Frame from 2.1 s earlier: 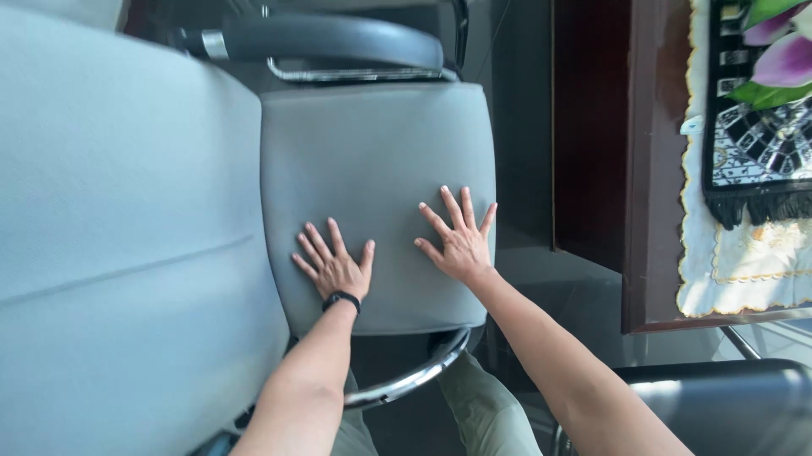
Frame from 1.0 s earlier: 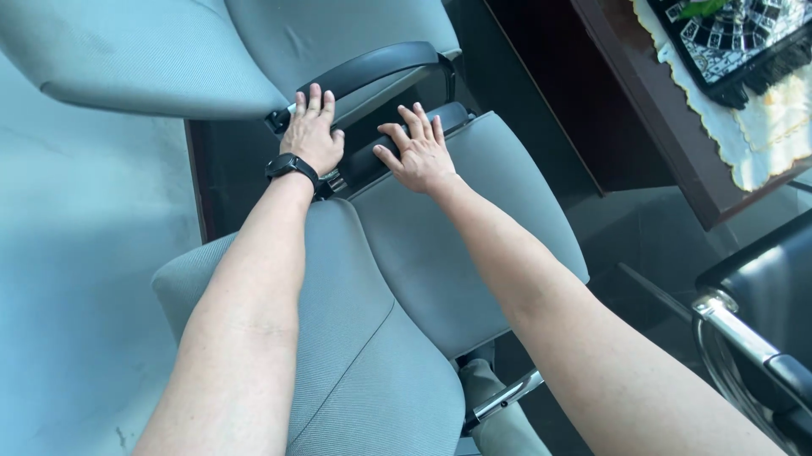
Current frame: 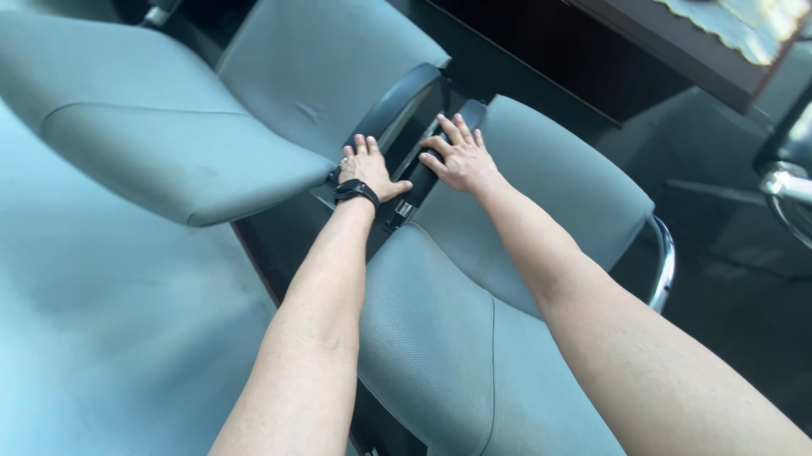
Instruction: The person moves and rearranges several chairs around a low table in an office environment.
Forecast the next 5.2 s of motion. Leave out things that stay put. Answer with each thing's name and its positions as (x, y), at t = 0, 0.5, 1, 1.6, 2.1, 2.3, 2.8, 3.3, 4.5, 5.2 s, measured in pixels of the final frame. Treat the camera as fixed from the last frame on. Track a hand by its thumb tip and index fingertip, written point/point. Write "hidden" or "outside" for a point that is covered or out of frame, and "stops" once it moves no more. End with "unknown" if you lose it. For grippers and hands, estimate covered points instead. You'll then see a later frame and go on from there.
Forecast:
gray chair with two padded armrests: (260, 101) (261, 93) (266, 76) (242, 74) (222, 58) (238, 65) (237, 50) (236, 51) (218, 46) (205, 34)
left hand: (409, 188)/(366, 134) (407, 185)/(366, 132) (399, 187)/(367, 128) (363, 175)/(365, 131) (255, 70)/(258, 42) (210, 12)/outside outside outside outside outside
right hand: (424, 158)/(424, 143) (420, 153)/(424, 136) (418, 146)/(426, 124) (390, 148)/(431, 133) (326, 102)/(363, 76) (335, 95)/(374, 60) (353, 99)/(382, 61) (358, 101)/(383, 62) (339, 89)/(361, 52) (322, 82)/(356, 49)

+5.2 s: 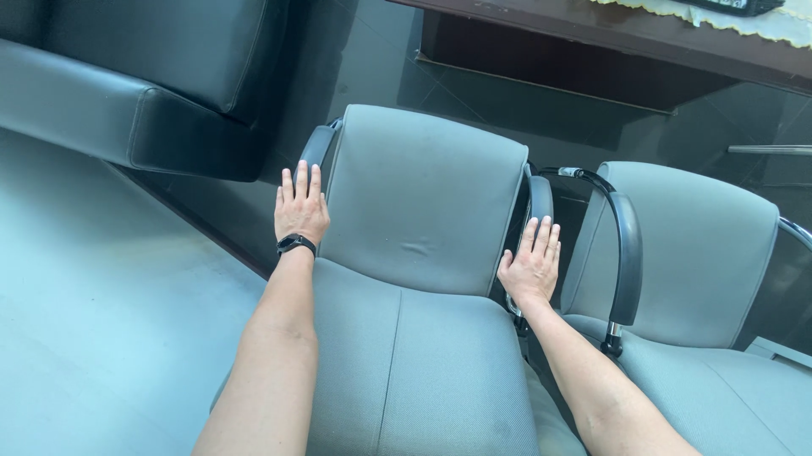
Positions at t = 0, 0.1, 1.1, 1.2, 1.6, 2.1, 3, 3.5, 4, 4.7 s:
gray chair with two padded armrests: (409, 269) (408, 269) (401, 264) (400, 266) (400, 263) (397, 262) (398, 262) (373, 262) stops
left hand: (321, 196)/(316, 165) (321, 197)/(316, 166) (310, 197)/(315, 165) (309, 196)/(315, 165) (308, 189)/(315, 160) (307, 187)/(314, 159) (330, 195)/(317, 162) (476, 229)/(465, 202) (671, 296)/(673, 264) (647, 287)/(656, 255)
right hand: (508, 255)/(538, 219) (508, 254)/(537, 220) (517, 253)/(530, 217) (518, 254)/(532, 217) (521, 251)/(532, 213) (523, 248)/(532, 211) (513, 249)/(538, 214) (562, 249)/(573, 221) outside outside

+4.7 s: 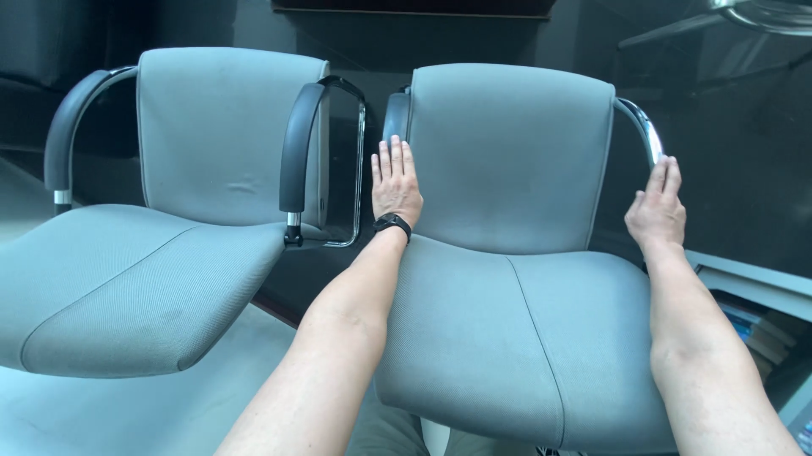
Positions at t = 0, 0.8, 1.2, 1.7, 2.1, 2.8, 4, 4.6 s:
gray chair with one bare chrome armrest: (507, 234) (502, 234) (486, 231) (480, 227) (475, 226) (488, 224) (494, 228) (500, 222)
left hand: (404, 179)/(401, 142) (394, 178)/(395, 143) (376, 178)/(374, 142) (364, 174)/(357, 136) (368, 175)/(359, 136) (393, 179)/(366, 137) (404, 186)/(380, 143) (405, 183)/(382, 140)
right hand: (639, 196)/(664, 158) (642, 196)/(658, 157) (622, 185)/(640, 146) (611, 188)/(627, 149) (618, 192)/(632, 150) (626, 185)/(637, 144) (632, 191)/(635, 150) (630, 189)/(633, 149)

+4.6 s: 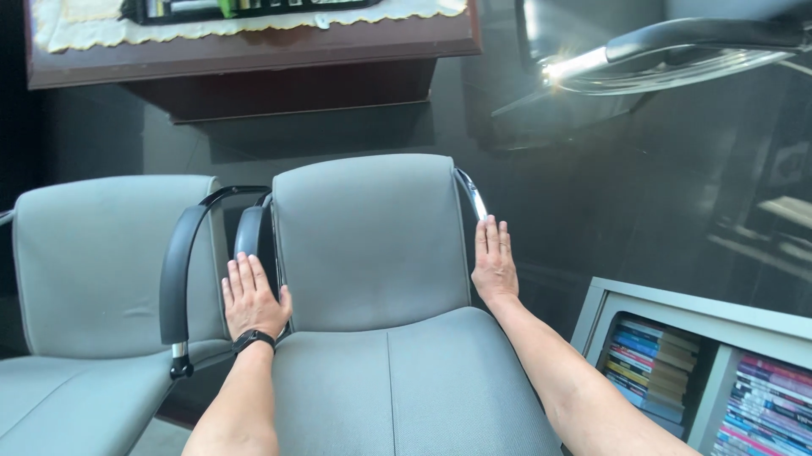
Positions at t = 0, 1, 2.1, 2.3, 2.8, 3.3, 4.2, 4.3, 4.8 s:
gray chair with one bare chrome armrest: (383, 307) (382, 302) (392, 298) (396, 291) (399, 271) (409, 244) stops
left hand: (283, 289)/(249, 255) (282, 284)/(247, 249) (502, 206)/(479, 197) (507, 204)/(483, 190) (510, 199)/(485, 182) (523, 193)/(494, 169) (659, 42)/(704, 2) (656, 44)/(701, 5) (658, 47)/(703, 12)
right hand: (492, 255)/(484, 221) (486, 251)/(480, 218) (531, 214)/(523, 196) (561, 183)/(554, 166) (594, 95)/(590, 73) (665, 32)/outside (725, 37)/(713, 11) (721, 37)/(712, 13) (724, 51)/(709, 23)

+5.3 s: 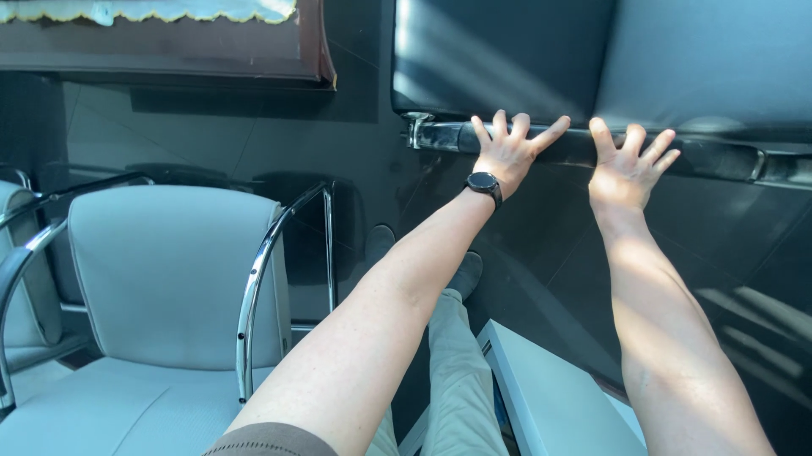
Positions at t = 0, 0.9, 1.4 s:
black leather chair with chrome frame: (603, 63) (565, 20) outside
left hand: (520, 148)/(568, 118) (479, 175)/(513, 133) (364, 156)/(349, 114)
right hand: (606, 157)/(594, 121) (584, 164)/(585, 122) (588, 173)/(587, 109)

